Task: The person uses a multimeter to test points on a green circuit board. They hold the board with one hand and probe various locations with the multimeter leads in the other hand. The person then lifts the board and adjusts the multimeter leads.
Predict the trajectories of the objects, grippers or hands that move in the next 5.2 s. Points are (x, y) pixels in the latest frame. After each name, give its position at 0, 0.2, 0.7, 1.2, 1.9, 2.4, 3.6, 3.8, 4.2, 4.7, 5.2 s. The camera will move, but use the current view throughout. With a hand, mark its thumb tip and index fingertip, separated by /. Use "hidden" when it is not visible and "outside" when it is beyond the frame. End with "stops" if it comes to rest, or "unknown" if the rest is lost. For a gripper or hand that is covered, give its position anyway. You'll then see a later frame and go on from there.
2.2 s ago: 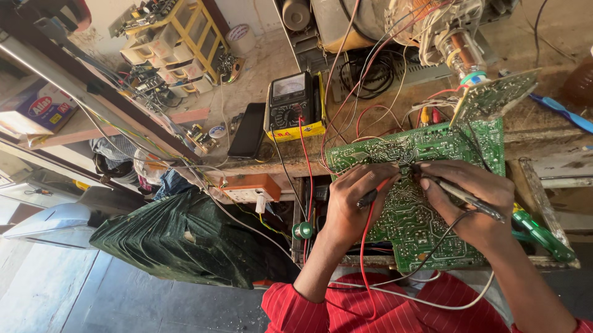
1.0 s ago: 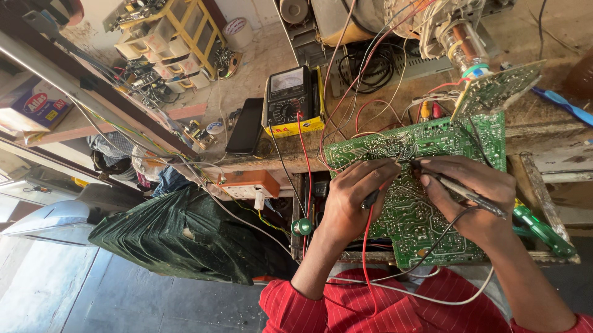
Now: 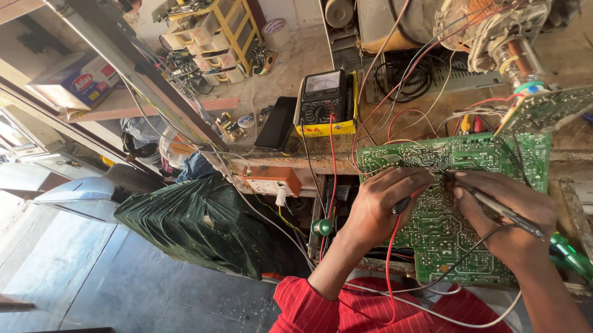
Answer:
red multimeter probe: (413, 195) (414, 194) (415, 195) (416, 197) (405, 210) (413, 220) (415, 222) (415, 221) (416, 222) stops
black multimeter probe: (497, 206) (498, 205) (499, 206) (500, 207) (491, 216) (486, 219) (481, 218) (480, 217) (482, 218) (481, 218) (487, 218)
left hand: (416, 194)/(430, 179) (417, 194)/(431, 178) (415, 198)/(431, 177) (415, 200)/(433, 178) (409, 207)/(426, 187) (412, 210)/(425, 192) (413, 210)/(426, 194) (412, 211)/(427, 193) (413, 209)/(428, 193) (412, 212)/(427, 195) (417, 212)/(432, 193)
right hand: (459, 188)/(462, 180) (463, 189)/(466, 176) (462, 188)/(465, 177) (461, 188)/(465, 178) (456, 199)/(459, 184) (449, 198)/(452, 183) (447, 200)/(448, 182) (447, 200)/(448, 183) (448, 200)/(450, 182) (451, 201)/(450, 183) (455, 200)/(456, 182)

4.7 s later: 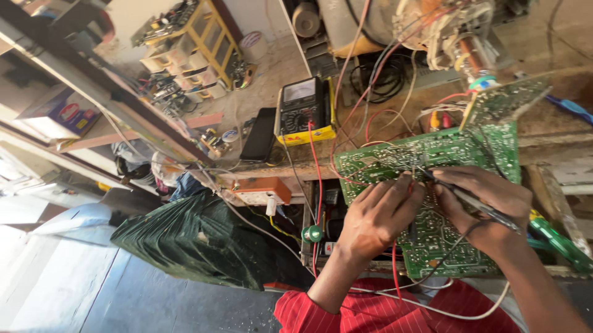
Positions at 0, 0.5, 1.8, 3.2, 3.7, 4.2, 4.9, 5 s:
red multimeter probe: (411, 211) (414, 211) (418, 209) (490, 252) (488, 243) (500, 251) (464, 213) (463, 213)
black multimeter probe: (472, 201) (478, 200) (482, 198) (344, 234) (385, 231) (389, 226) (404, 223) (403, 220)
left hand: (405, 203)/(416, 184) (410, 202)/(422, 183) (413, 200)/(424, 183) (366, 207)/(365, 194) (411, 227)/(411, 217) (411, 223)/(417, 215) (417, 224)/(416, 189) (416, 223)/(416, 187)
right hand: (441, 188)/(438, 170) (445, 186)/(444, 169) (449, 184)/(447, 169) (462, 231)/(484, 220) (447, 219)/(456, 204) (453, 222)/(465, 210) (442, 200)/(443, 183) (442, 201)/(443, 181)

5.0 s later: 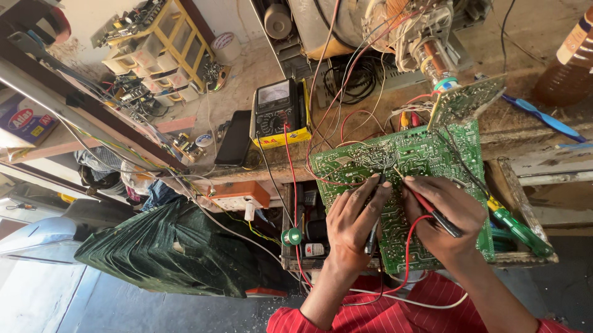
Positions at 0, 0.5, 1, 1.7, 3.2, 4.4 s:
left hand: (388, 217)/(386, 183) (385, 216)/(386, 181) (384, 212)/(386, 181) (380, 211)/(386, 182) (384, 208)/(391, 176) (378, 204)/(383, 179)

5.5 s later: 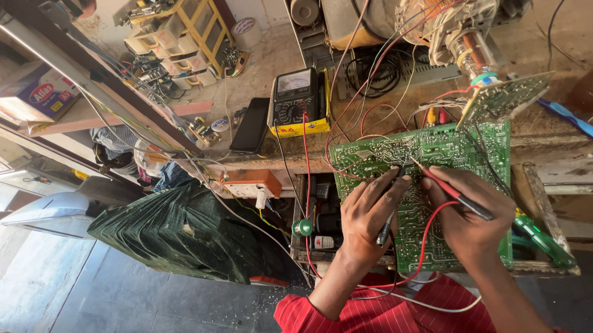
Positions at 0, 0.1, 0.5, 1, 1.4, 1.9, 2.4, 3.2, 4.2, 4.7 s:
left hand: (393, 205)/(404, 178) (394, 205)/(405, 178) (396, 207)/(407, 179) (395, 206)/(408, 177) (395, 206)/(409, 176) (396, 206)/(410, 175) (395, 204)/(409, 174) (399, 192)/(400, 178) stops

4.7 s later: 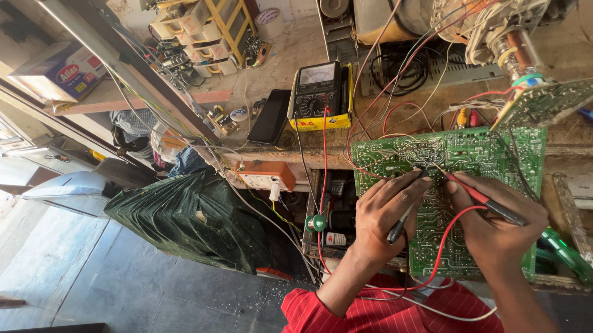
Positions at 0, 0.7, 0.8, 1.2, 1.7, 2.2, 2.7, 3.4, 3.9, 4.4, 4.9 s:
red multimeter probe: (483, 199) (489, 199) (493, 199) (499, 190) (498, 182) (504, 172) (500, 173) (501, 174) (502, 173) (504, 173) (511, 181)
black multimeter probe: (408, 206) (417, 216) (422, 218) (426, 216) stops
left hand: (417, 198)/(425, 179) (418, 215)/(436, 187) (425, 218)/(441, 189) (431, 212)/(444, 186) (429, 212)/(442, 184) (430, 211)/(445, 183) (430, 212)/(443, 182) stops
right hand: (454, 184)/(459, 175) (458, 184)/(466, 172) (462, 187)/(470, 174) (463, 182)/(474, 165) (460, 173)/(465, 163) (467, 167)/(468, 158) (463, 171)/(462, 162) (463, 172)/(463, 162) (464, 171)/(464, 164) (464, 171)/(464, 163) (468, 173)/(472, 165)

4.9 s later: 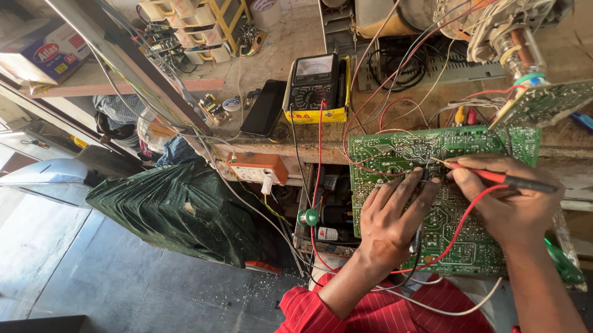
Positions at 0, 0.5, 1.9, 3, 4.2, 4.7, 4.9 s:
red multimeter probe: (499, 179) (491, 198) (481, 193) (485, 191) (491, 183) stops
right hand: (459, 169)/(464, 162) (457, 176)/(470, 181) (450, 177)/(459, 172) (453, 174)/(463, 165) stops

